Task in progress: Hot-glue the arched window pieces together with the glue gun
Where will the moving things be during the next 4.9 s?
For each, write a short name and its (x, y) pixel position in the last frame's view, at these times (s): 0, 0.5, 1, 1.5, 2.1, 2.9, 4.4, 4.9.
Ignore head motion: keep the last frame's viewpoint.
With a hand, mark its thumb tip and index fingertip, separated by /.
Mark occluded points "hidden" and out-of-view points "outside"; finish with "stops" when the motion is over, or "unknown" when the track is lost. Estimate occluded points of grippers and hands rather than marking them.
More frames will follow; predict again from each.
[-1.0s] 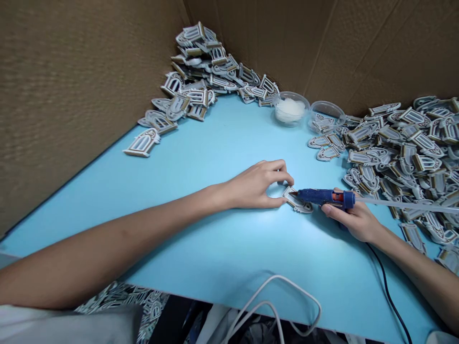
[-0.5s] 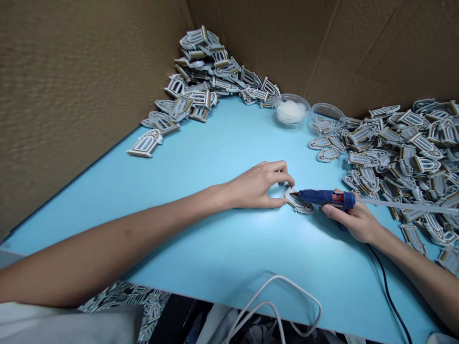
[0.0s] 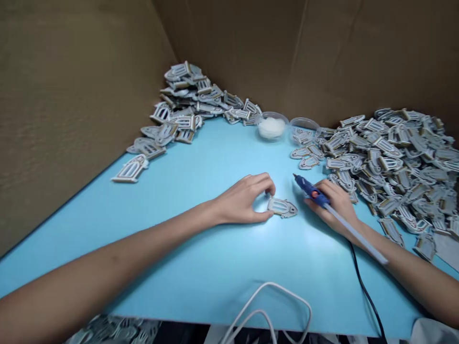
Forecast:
blue hot glue gun: (313, 193) (284, 195) (285, 192) (292, 197) (300, 194) stops
arched window piece: (282, 206) (291, 156) hidden hidden hidden hidden hidden hidden
arched window piece: hidden hidden hidden hidden hidden (247, 191) (249, 211) (263, 210)
translucent window pane insert: hidden hidden hidden hidden hidden hidden (279, 113) (267, 197)
left hand: (270, 210)/(271, 200) (297, 153)/(273, 157) (425, 85)/(380, 100) (210, 133)/(204, 120) (194, 136)/(205, 134) (238, 174)/(245, 171) (243, 234)/(265, 200) (265, 230)/(262, 204)
right hand: (305, 200)/(312, 199) (302, 212)/(300, 187) (303, 212)/(302, 187) (311, 211)/(303, 194) (296, 157)/(293, 151) (270, 123)/(274, 118) (273, 102)/(276, 107) (272, 196)/(270, 194)

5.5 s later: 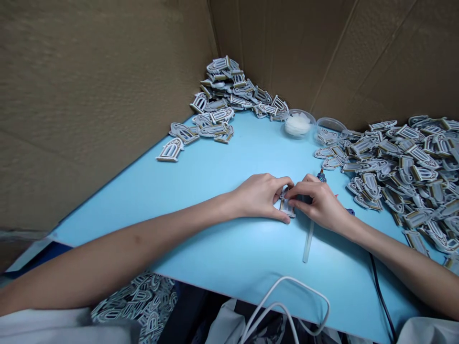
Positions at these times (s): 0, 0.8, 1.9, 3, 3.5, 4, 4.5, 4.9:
blue hot glue gun: (321, 179) (320, 193) (339, 184) (343, 188) (322, 207) stops
arched window piece: (287, 205) (288, 203) (294, 201) (296, 199) (295, 202) (295, 202) (297, 203) (295, 208)
translucent window pane insert: (287, 204) (287, 205) (293, 203) (296, 200) (295, 204) stops
left hand: (289, 224)/(287, 196) (284, 183)/(292, 180) (289, 216)/(291, 211) (293, 208)/(296, 210) (294, 209)/(293, 209) (293, 188)/(286, 191) (293, 204)/(293, 209) (294, 205)/(290, 207)
right hand: (289, 201)/(284, 204) (324, 210)/(331, 200) (328, 198)/(326, 201) (327, 203)/(328, 200) (316, 220)/(311, 211) (318, 221)/(308, 209) (318, 221)/(310, 211) (316, 222)/(312, 214)

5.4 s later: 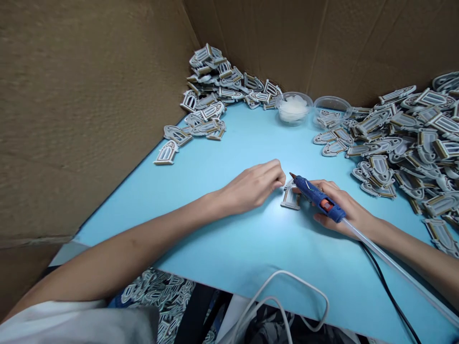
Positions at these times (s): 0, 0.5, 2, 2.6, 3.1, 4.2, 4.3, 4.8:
blue hot glue gun: (318, 199) (330, 192) (339, 184) (351, 172) (347, 172) (335, 188) (333, 191) (330, 194)
left hand: (281, 181)/(278, 190) (284, 186)/(275, 194) (287, 197)/(292, 185) (284, 207)/(302, 182) (279, 204)/(292, 206) (289, 206)/(287, 173) (288, 207)/(286, 176) (287, 199)/(278, 185)
right hand: (316, 216)/(312, 208) (319, 211)/(316, 201) (320, 201)/(321, 197) (333, 180)/(328, 187) (330, 182)/(327, 193) (324, 195)/(328, 210) (324, 197)/(327, 210) (321, 203)/(326, 217)

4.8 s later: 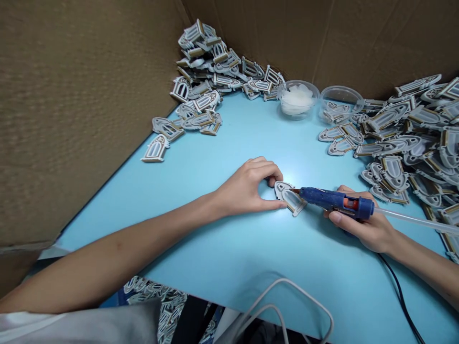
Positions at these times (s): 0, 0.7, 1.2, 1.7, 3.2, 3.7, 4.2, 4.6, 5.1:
left hand: (288, 205)/(279, 188) (288, 203)/(280, 186) (289, 203)/(281, 187) (290, 203)/(281, 186) (281, 193)/(289, 179) stops

